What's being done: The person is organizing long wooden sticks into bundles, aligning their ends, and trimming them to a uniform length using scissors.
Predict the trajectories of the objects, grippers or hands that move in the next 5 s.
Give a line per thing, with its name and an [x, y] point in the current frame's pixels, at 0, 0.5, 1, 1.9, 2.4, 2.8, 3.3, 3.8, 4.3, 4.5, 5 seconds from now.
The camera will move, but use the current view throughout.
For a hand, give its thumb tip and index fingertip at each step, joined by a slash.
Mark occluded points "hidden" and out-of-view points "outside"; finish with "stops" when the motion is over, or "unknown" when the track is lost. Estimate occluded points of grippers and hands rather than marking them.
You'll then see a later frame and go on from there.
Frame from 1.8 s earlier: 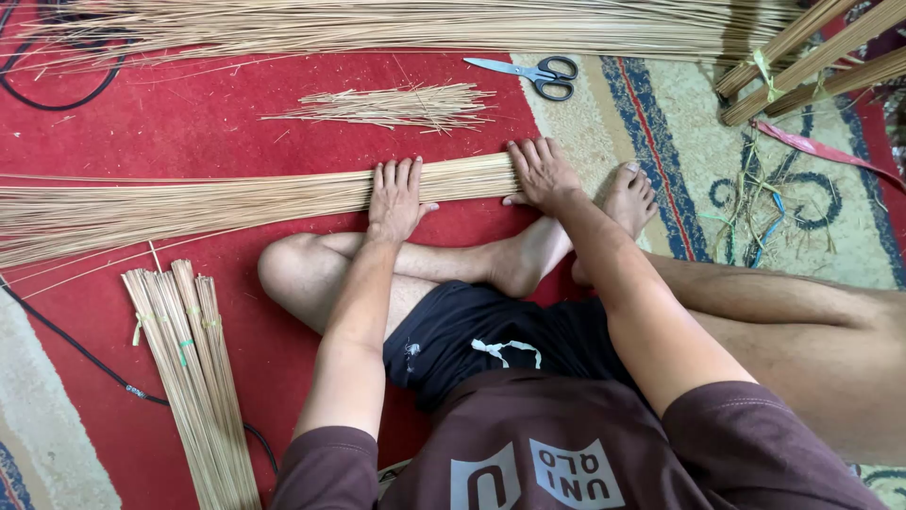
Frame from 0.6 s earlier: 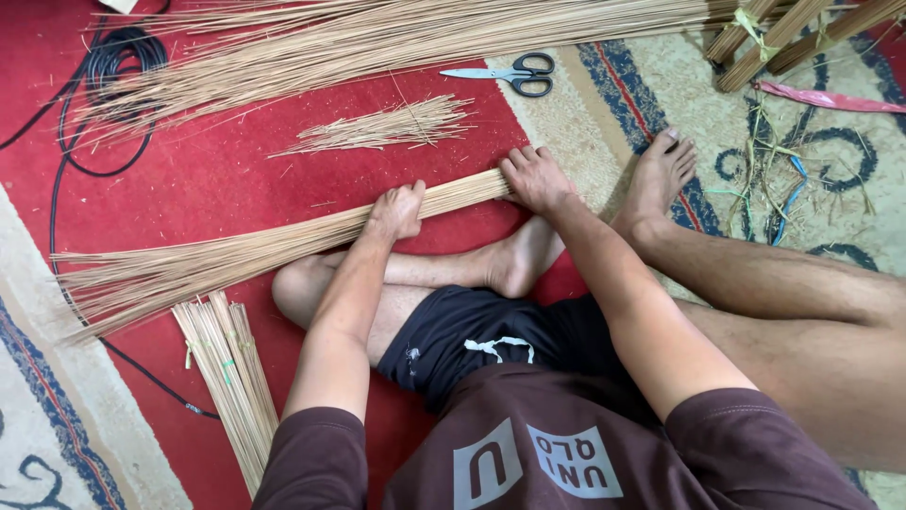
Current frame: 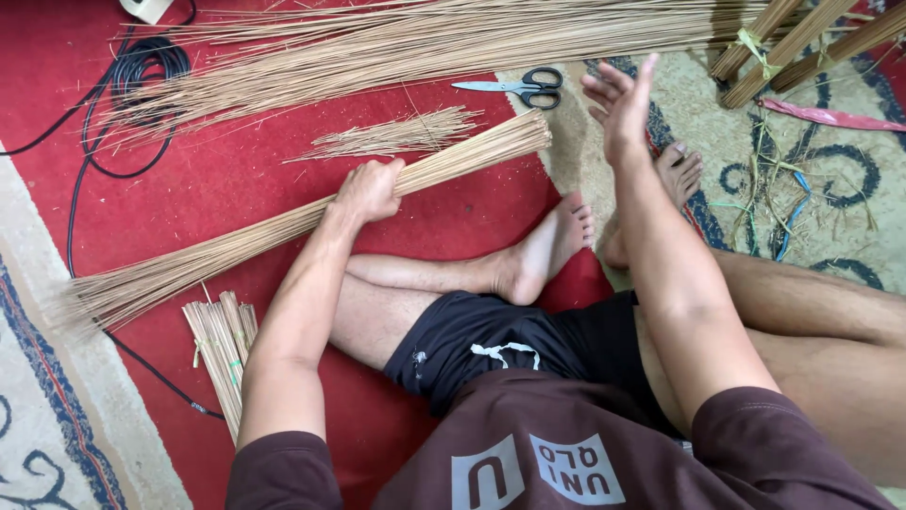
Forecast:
long untied bundle of thin sticks: [309, 217] [306, 226] [303, 220] [303, 223] [288, 225] [264, 202] [274, 221] [274, 218] [276, 215] [292, 217] [286, 226]
left hand: [382, 195]/[392, 182] [401, 197]/[412, 185] [389, 200]/[401, 188] [389, 202]/[403, 190] [383, 197]/[398, 185] [398, 202]/[406, 180] [452, 229]/[434, 184] [449, 207]/[456, 181] [442, 197]/[443, 187] [428, 200]/[426, 191] [417, 197]/[428, 185]
right hand: [661, 69]/[599, 65] [622, 64]/[568, 66] [568, 82]/[530, 90] [605, 67]/[550, 75] [577, 74]/[533, 86] [524, 221]/[526, 201] [517, 174]/[517, 157] [520, 216]/[523, 194] [517, 186]/[521, 168] [525, 130]/[524, 123] [617, 69]/[557, 78]

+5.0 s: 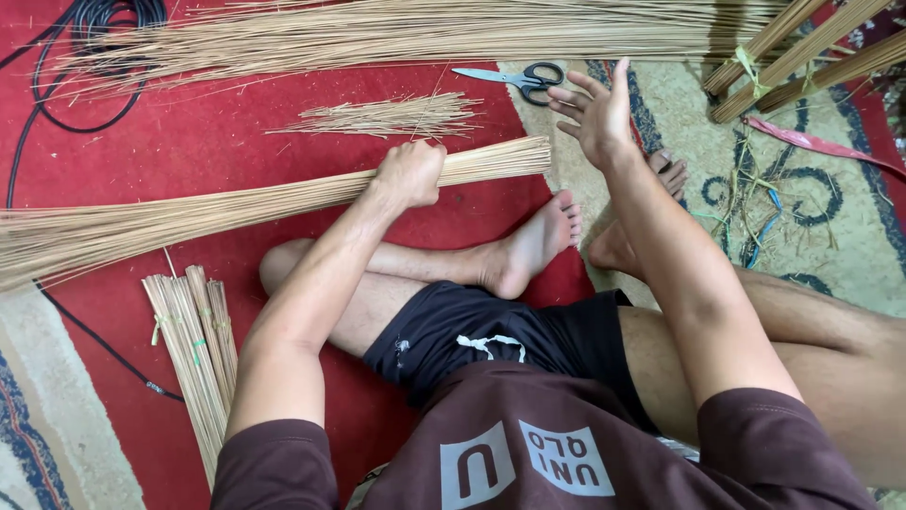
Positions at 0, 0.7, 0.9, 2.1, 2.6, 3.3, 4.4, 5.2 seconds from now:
left hand: [418, 180]/[429, 169] [441, 196]/[445, 172] [446, 199]/[448, 176] [462, 207]/[440, 153] [463, 209]/[441, 154] [464, 217]/[443, 164] stops
right hand: [630, 66]/[565, 72] [516, 203]/[507, 156] [520, 194]/[513, 168] [527, 170]/[530, 163] [537, 173]/[542, 168] [516, 141]/[533, 140] [533, 127]/[539, 141] [535, 127]/[543, 149]

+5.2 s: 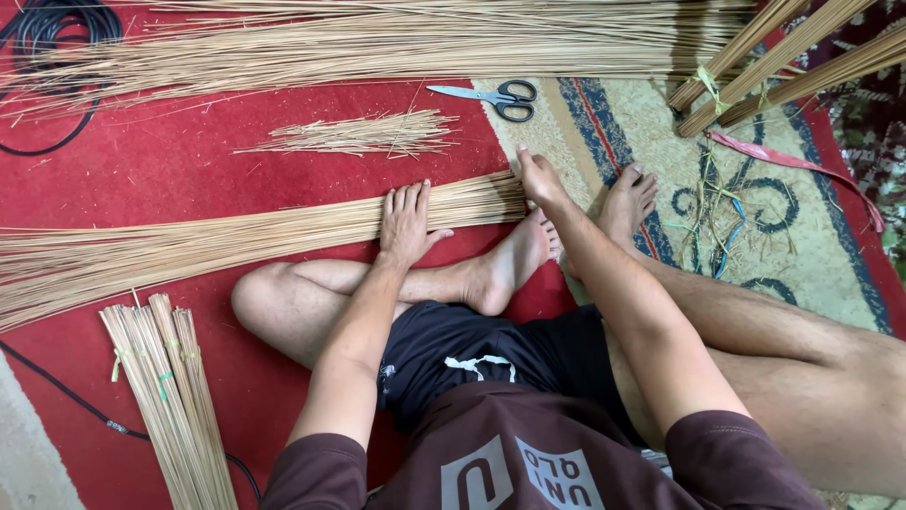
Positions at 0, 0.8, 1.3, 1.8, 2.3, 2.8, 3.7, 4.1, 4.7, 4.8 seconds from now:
left hand: [449, 233]/[427, 181] [453, 228]/[428, 176] [453, 229]/[429, 175] [453, 227]/[428, 175] [454, 228]/[431, 173] [440, 181]/[412, 154] [391, 138]/[373, 123] [387, 147]/[375, 132] [364, 118]/[354, 106] [363, 119]/[354, 108]
right hand: [520, 146]/[527, 165] [537, 132]/[532, 163] [516, 186]/[516, 177] [522, 153]/[528, 172] [506, 148]/[516, 154] [435, 97]/[443, 98] [421, 104]/[427, 107] [428, 106]/[424, 103] [399, 90]/[401, 90] [396, 90]/[397, 91]

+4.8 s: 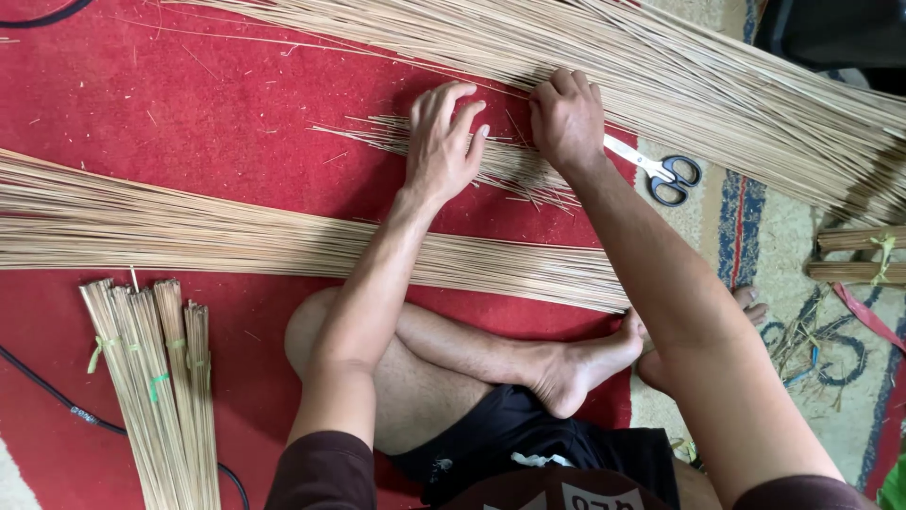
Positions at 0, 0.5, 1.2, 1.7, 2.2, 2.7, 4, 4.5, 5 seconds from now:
long thin wooden stick: [488, 86] [412, 193] [507, 321] [530, 297] [504, 342] [496, 306] [366, 293] [338, 254] [360, 220]
left hand: [485, 125]/[480, 106] [488, 210]/[504, 181] [593, 328]/[598, 318] [547, 302]/[548, 297] [621, 336]/[619, 334] [656, 329]/[664, 321] [558, 283]/[559, 280] stops
right hand: [539, 99]/[539, 100] [503, 194]/[509, 191] [642, 314]/[652, 316] [680, 330]/[694, 329] [717, 342]/[744, 355] [682, 327]/[687, 319] [653, 313]/[654, 302] [642, 320]/[647, 312] [636, 320]/[643, 309]

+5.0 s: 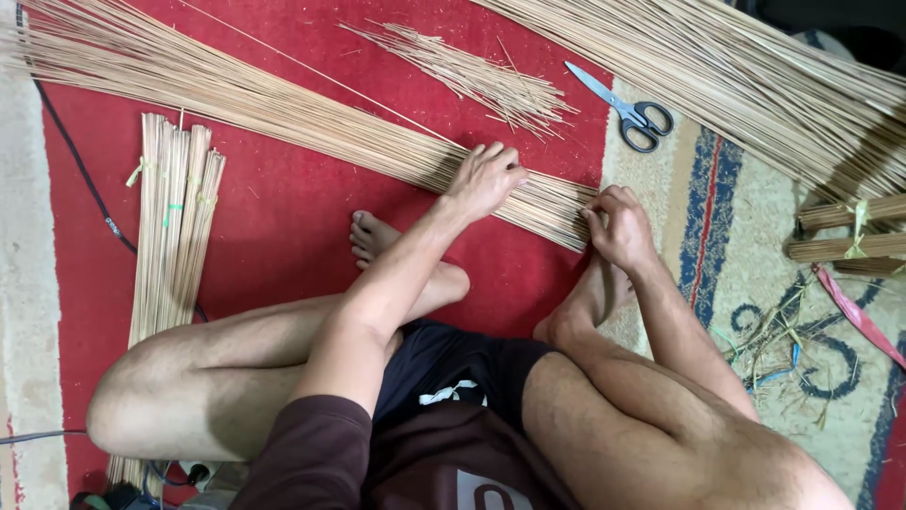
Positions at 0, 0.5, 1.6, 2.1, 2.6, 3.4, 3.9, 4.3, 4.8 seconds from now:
long thin wooden stick: [371, 101] [380, 91] [361, 151] [366, 152] [374, 63] [468, 100] [491, 132] [533, 175] [579, 222]
left hand: [520, 179]/[519, 177] [522, 179]/[516, 172] [525, 169]/[522, 175] [531, 170]/[527, 178] [581, 177]/[579, 180] [562, 191]/[558, 188] [553, 191]/[548, 189] [508, 162]/[506, 159] [495, 162]/[497, 157]
right hand: [585, 217]/[590, 208] [587, 220]/[591, 214] [613, 180]/[629, 167] [616, 182]/[637, 168] [605, 205]/[614, 195] [572, 213]/[571, 214] [577, 217]/[572, 221] [587, 232]/[593, 232] [588, 225]/[585, 236]

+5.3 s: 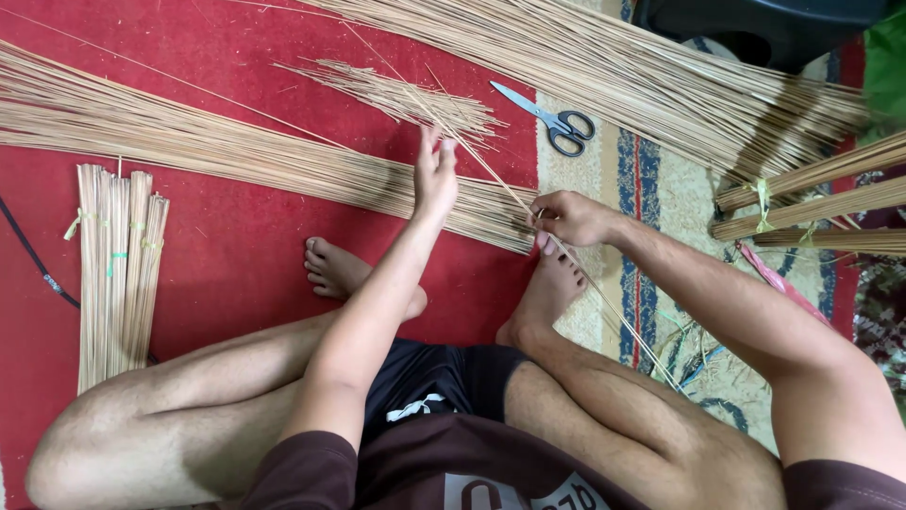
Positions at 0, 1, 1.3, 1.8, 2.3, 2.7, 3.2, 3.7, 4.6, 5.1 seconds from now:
black-handled scissors: [546, 118] [543, 120] [540, 145] [538, 129] [494, 140] [489, 140] [485, 142] [488, 148] [562, 135] [562, 135]
long thin wooden stick: [524, 207] [507, 222] [509, 227] [510, 231] [512, 236] [512, 238] [511, 236] [513, 240] [533, 234] [487, 166]
left hand: [447, 145]/[419, 126] [441, 147]/[447, 133] [449, 154]/[457, 142] [459, 163]/[463, 151] [464, 175]/[468, 159] [467, 179]/[470, 166] [466, 178]/[470, 167] [469, 181]/[473, 171] [423, 140]/[428, 131] [453, 138]/[460, 102]
right hand: [541, 224]/[531, 228] [562, 165]/[573, 141] [558, 169]/[568, 154] [544, 162]/[587, 147] [503, 169]/[545, 147] [499, 168]/[546, 146] [499, 167]/[542, 148] [505, 174]/[544, 154] [516, 167]/[519, 180] [491, 172]/[489, 184]

